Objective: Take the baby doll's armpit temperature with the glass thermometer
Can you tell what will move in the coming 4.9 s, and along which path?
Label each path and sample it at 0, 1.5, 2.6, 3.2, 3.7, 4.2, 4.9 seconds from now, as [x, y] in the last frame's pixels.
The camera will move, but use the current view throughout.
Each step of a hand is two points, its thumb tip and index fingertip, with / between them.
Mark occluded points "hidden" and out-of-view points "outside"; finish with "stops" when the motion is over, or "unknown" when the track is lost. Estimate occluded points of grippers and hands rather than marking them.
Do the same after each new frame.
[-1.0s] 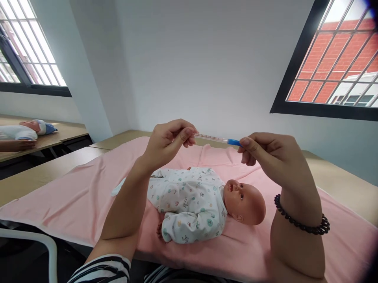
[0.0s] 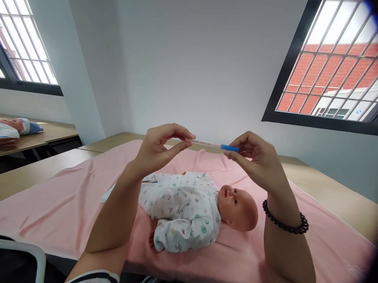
glass thermometer with blue end: [214, 145] [331, 134] [271, 126] [272, 132] [322, 124] [259, 139] [300, 126]
left hand: [195, 142]/[192, 139] [145, 110]/[144, 115] [53, 101]/[97, 90] [73, 100]/[106, 106] [62, 99]/[92, 99] [77, 108]/[81, 99] [62, 102]/[83, 113]
right hand: [227, 151]/[234, 148] [298, 134]/[294, 138] [275, 129]/[281, 126] [277, 131]/[292, 135] [272, 135]/[279, 141] [266, 138]/[278, 138] [265, 133]/[264, 137]

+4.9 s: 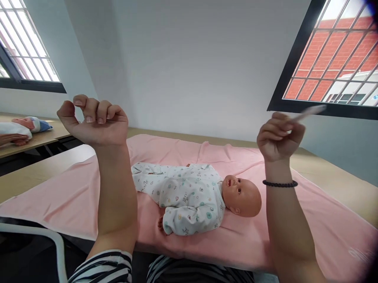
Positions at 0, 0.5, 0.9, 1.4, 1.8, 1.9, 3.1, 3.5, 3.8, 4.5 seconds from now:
glass thermometer with blue end: [304, 115] [239, 139] [252, 136] [374, 119] [247, 136] [244, 139] [366, 149] [226, 134] [226, 131] [220, 127]
left hand: [62, 96]/[84, 108] [55, 97]/[96, 108] [55, 96]/[99, 107] unknown
right hand: [268, 124]/[266, 128] [254, 132]/[256, 134] [258, 134]/[261, 134] [311, 121]/[296, 127] [264, 135]/[261, 135] [256, 137]/[256, 137] [316, 130]/[292, 130] [230, 133]/[233, 133] [234, 131]/[235, 132] [246, 130]/[249, 128]

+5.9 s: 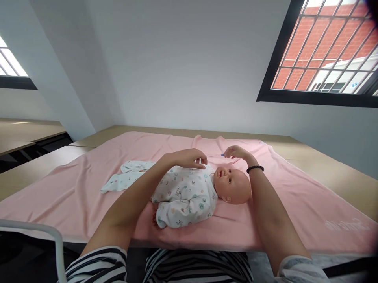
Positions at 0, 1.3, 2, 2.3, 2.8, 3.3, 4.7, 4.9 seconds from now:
left hand: [205, 168]/[205, 166] [192, 177]/[200, 175] [186, 175]/[188, 174] [185, 177]/[188, 177] [186, 180]/[188, 176] [187, 182]/[189, 175] [187, 176]/[187, 173] [186, 176]/[187, 173]
right hand: [225, 156]/[225, 156] [209, 176]/[207, 169] [201, 186]/[198, 177] [201, 186]/[200, 178] [201, 185]/[196, 175] [201, 184]/[199, 176] [207, 185]/[205, 184] [208, 185]/[205, 184]

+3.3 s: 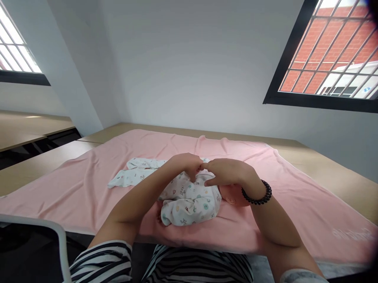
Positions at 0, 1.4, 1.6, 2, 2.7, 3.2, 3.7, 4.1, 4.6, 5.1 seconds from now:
left hand: [192, 181]/[194, 175] [191, 176]/[192, 173] [191, 175]/[192, 173] [179, 175]/[180, 170] [177, 175]/[181, 175] [177, 176]/[180, 174] [178, 179]/[181, 176] unknown
right hand: [206, 184]/[204, 176] [212, 185]/[210, 185] [213, 185]/[210, 185] [211, 185]/[212, 184] [208, 188]/[208, 184] [209, 187]/[211, 184] [209, 188]/[209, 184] [208, 188]/[209, 184] [211, 193]/[207, 182] [218, 211]/[215, 206]

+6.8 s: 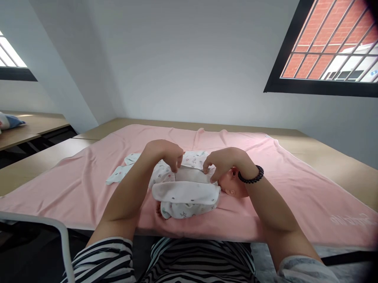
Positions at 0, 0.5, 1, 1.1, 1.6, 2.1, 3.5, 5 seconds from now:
glass thermometer with blue end: [221, 154] [221, 154] [221, 154] [221, 154] [220, 154] [221, 141] hidden hidden
left hand: [174, 174]/[179, 168] [174, 171]/[178, 163] [176, 150]/[182, 149] [176, 148]/[182, 148] [185, 151]/[188, 151] [199, 153]/[198, 155] [191, 146]/[190, 154] [184, 144]/[185, 154]
right hand: [212, 184]/[206, 174] [213, 187]/[206, 172] [222, 157]/[209, 150] [220, 153]/[209, 148] [226, 154]/[223, 150] [231, 142]/[232, 142] [209, 160]/[205, 151] [201, 172]/[196, 169]

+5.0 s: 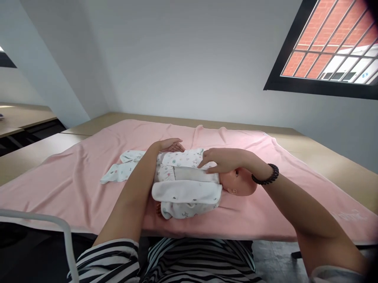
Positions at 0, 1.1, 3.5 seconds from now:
left hand: [184, 141]/[185, 151] [173, 161]/[187, 153] [186, 152]/[189, 152]
right hand: [203, 171]/[197, 167] [202, 155]/[199, 151] [215, 148]/[205, 157]

